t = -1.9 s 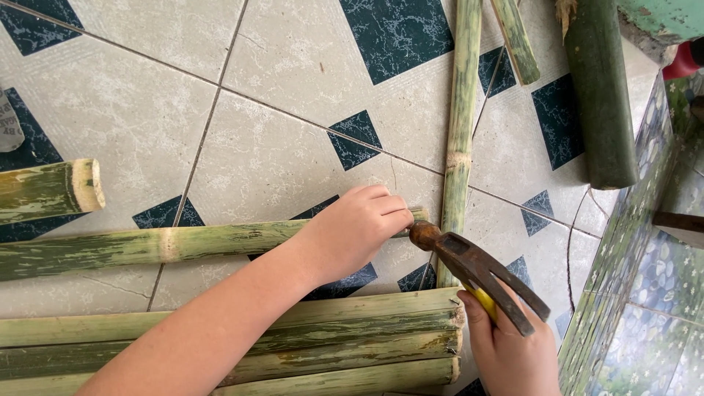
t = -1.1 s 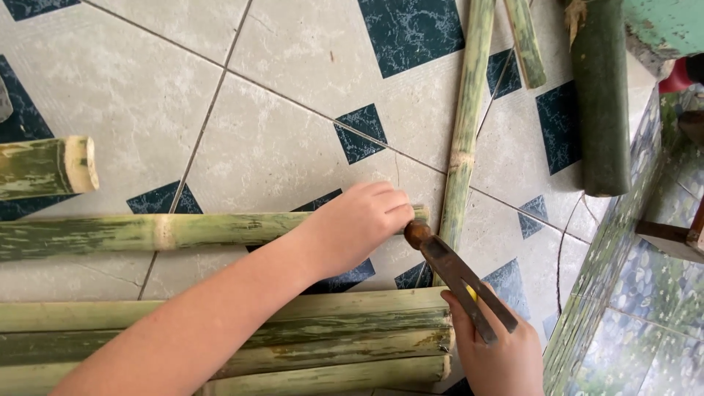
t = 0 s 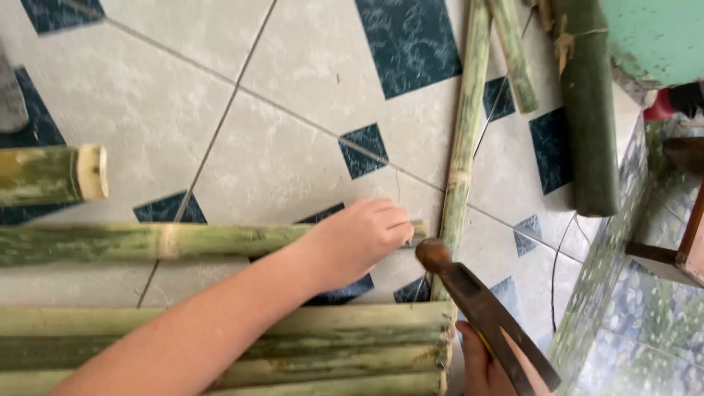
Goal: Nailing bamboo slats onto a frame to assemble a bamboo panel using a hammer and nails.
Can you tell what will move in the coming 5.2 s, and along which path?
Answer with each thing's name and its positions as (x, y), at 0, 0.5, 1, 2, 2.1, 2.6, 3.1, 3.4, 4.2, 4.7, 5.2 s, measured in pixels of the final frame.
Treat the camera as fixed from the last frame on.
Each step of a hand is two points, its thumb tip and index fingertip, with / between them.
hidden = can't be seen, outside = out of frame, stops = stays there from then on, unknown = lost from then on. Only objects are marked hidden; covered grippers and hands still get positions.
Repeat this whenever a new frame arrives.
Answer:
claw hammer with yellow and black handle: (482, 315) (482, 319) (477, 316) (465, 309) (488, 311) (488, 316) (484, 316) (473, 316) (475, 312) (492, 314) (495, 315)
small metal nail: hidden hidden hidden (410, 246) (412, 244) (406, 246) (405, 247) (404, 247) (396, 257) (401, 242) (406, 225)
left hand: (384, 247)/(399, 239) (376, 245)/(394, 242) (383, 245)/(394, 242) (384, 247)/(400, 244) (383, 243)/(404, 241) (385, 249)/(401, 244) (384, 250)/(399, 242) (376, 243)/(390, 243) (377, 250)/(393, 245) (383, 259)/(383, 261) (392, 235)/(428, 219)
right hand: (466, 334)/(473, 320) (465, 335)/(465, 326) (458, 332)/(468, 318) (454, 328)/(450, 308) (471, 330)/(476, 319) (467, 331)/(477, 320) (461, 329)/(473, 319) (450, 329)/(460, 317) (459, 326)/(469, 308) (475, 325)/(484, 312) (479, 331)/(489, 317)

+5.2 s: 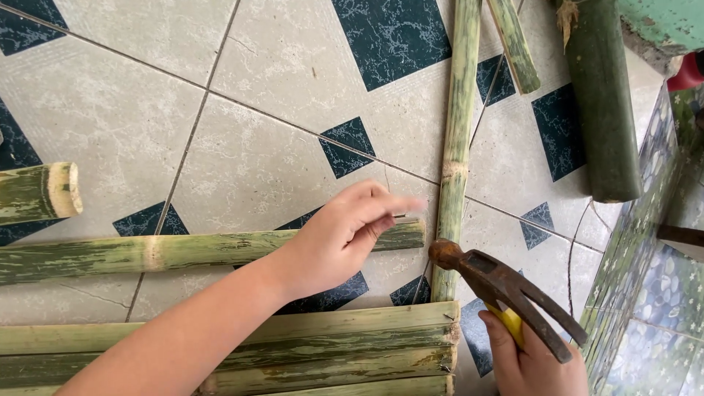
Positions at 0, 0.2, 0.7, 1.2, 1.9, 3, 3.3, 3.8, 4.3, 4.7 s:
claw hammer with yellow and black handle: (506, 308) (510, 309) (503, 310) (502, 312) (496, 313) (494, 314) (495, 317) (495, 318) stops
small metal nail: (400, 217) (396, 221) (385, 230) (383, 231) (382, 232) (382, 234) (383, 235) (385, 221) (394, 229) (395, 232)
left hand: (386, 228)/(422, 210) (393, 232)/(403, 229) (388, 218)/(393, 216) (387, 222)/(387, 217) (385, 224)/(383, 218) (391, 222)/(380, 220) (392, 226)/(380, 219) (391, 236)/(390, 222) (392, 236)/(391, 233) (391, 238)/(389, 237)
right hand: (488, 325)/(500, 310) (492, 321)/(502, 313) (486, 324)/(497, 316) (484, 327)/(497, 311) (480, 330)/(490, 313) (478, 331)/(489, 314) (478, 333)/(487, 315) (478, 336)/(488, 322) stops

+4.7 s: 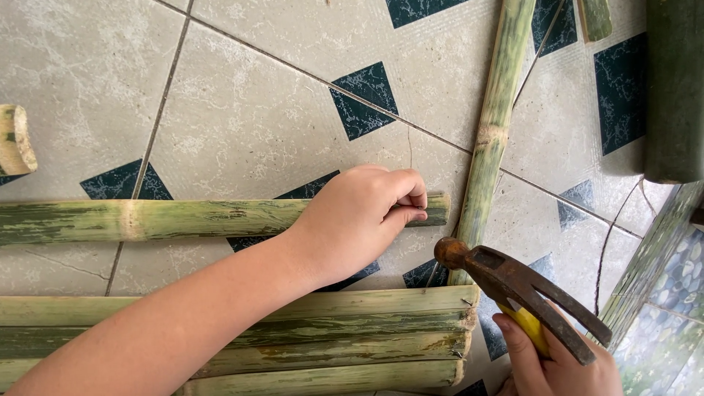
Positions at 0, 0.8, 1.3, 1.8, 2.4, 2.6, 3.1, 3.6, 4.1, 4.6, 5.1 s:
claw hammer with yellow and black handle: (523, 310) (537, 308) (539, 308) (538, 326) (525, 312) (548, 311) (548, 319) (539, 313) (517, 302) (497, 293) (492, 292)
left hand: (417, 216)/(414, 214) (413, 216)/(421, 220) (410, 216)/(423, 215) (413, 215)/(419, 220) (406, 218)/(411, 217) (405, 215)/(416, 213) (400, 223)/(412, 218) (396, 222)/(409, 218) (398, 223)/(409, 216) (385, 209)/(414, 201) (389, 227)/(406, 217)
right hand: (502, 328)/(513, 312) (521, 324)/(535, 309) (521, 326)/(537, 308) (504, 328)/(511, 319) (490, 312)/(502, 303) (515, 315)/(526, 296) (514, 326)/(521, 310) (503, 325)/(506, 315) (487, 316)/(494, 304) (475, 311)/(482, 295) (470, 310)/(484, 284)

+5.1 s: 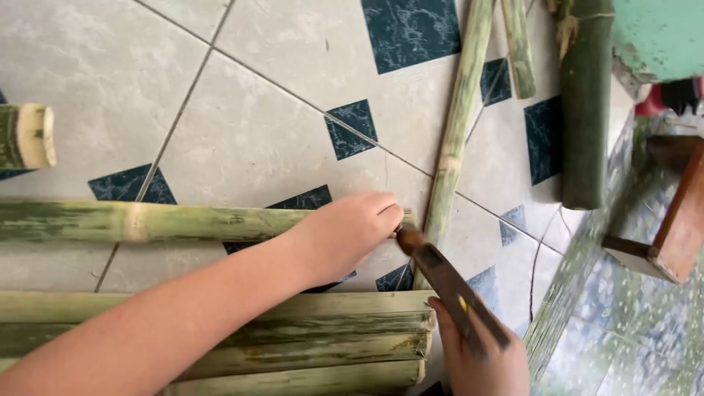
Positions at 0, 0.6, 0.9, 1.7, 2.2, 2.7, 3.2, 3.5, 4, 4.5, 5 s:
claw hammer with yellow and black handle: (455, 295) (485, 298) (486, 300) (497, 271) (497, 275) (583, 326) (568, 304) (512, 253) (501, 262) (480, 254) (477, 240)
green bamboo slat: (135, 222) (135, 222) (135, 222) (120, 187) (126, 187) (128, 180) (131, 177) (128, 175) (122, 168) (108, 171) (109, 165)
left hand: (371, 238)/(386, 229) (375, 235)/(388, 232) (388, 236)/(392, 227) (388, 191)/(392, 152) (378, 202)/(387, 147) (372, 199)/(380, 144) (371, 199)/(377, 144) (372, 199)/(379, 143) (371, 199)/(379, 141) (364, 199)/(371, 143) (364, 197)/(368, 144)
right hand: (439, 312)/(449, 289) (461, 312)/(477, 294) (461, 315)/(477, 299) (481, 294)/(478, 289) (485, 285)/(502, 288) (563, 337)/(565, 359) (547, 315)/(548, 335) (494, 269)/(502, 283) (486, 269)/(492, 303) (470, 258)/(476, 294) (463, 251)/(464, 271)

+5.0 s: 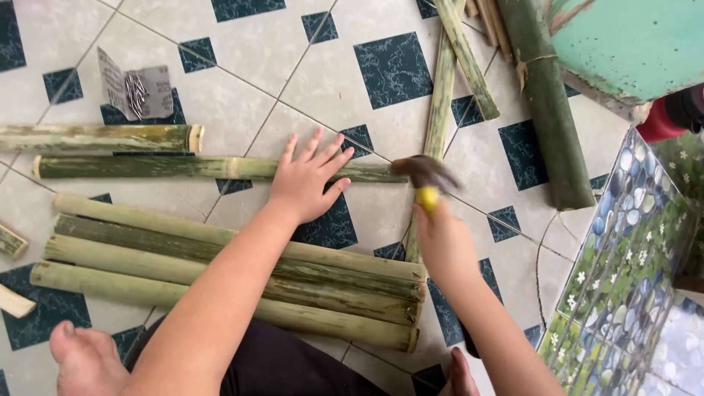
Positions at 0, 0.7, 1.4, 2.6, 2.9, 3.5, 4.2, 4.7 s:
claw hammer with yellow and black handle: (428, 199) (428, 200) (485, 194) (558, 218) (551, 219) (544, 216) (498, 275) (493, 290)
green bamboo slat: (220, 167) (216, 166) (219, 167) (242, 209) (268, 215) (267, 218) (257, 200) (258, 203)
left hand: (351, 181)/(353, 151) (346, 178)/(350, 148) (348, 177)/(351, 157) (361, 233)/(397, 228) (403, 240)/(413, 237) (409, 241)/(406, 235) (401, 246)/(395, 201) (388, 243)/(392, 204)
right hand: (417, 206)/(428, 228) (423, 208)/(433, 233) (474, 201)/(486, 231) (554, 221)/(544, 232) (545, 221)/(535, 236) (541, 218)/(529, 242) (485, 277)/(487, 288) (474, 292)/(490, 286)

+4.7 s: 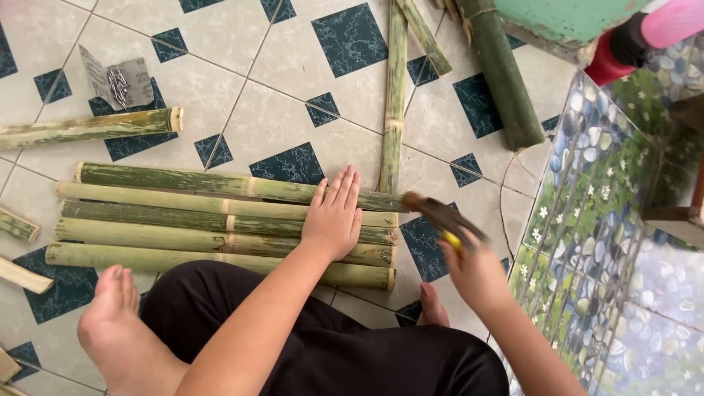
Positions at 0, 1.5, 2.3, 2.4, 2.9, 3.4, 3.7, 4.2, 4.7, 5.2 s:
claw hammer with yellow and black handle: (451, 238) (432, 250) (439, 247) (434, 241) (451, 239) (447, 239) (446, 239) (504, 239) (471, 238) (451, 235)
right hand: (434, 241)/(450, 235) (423, 261)/(428, 256) (424, 250)/(434, 242) (425, 253)/(438, 255) (449, 246)/(455, 254) (445, 246)/(444, 253) (443, 242)/(440, 256) (512, 230)/(492, 246) (477, 226)/(459, 250) (450, 224)/(441, 249)

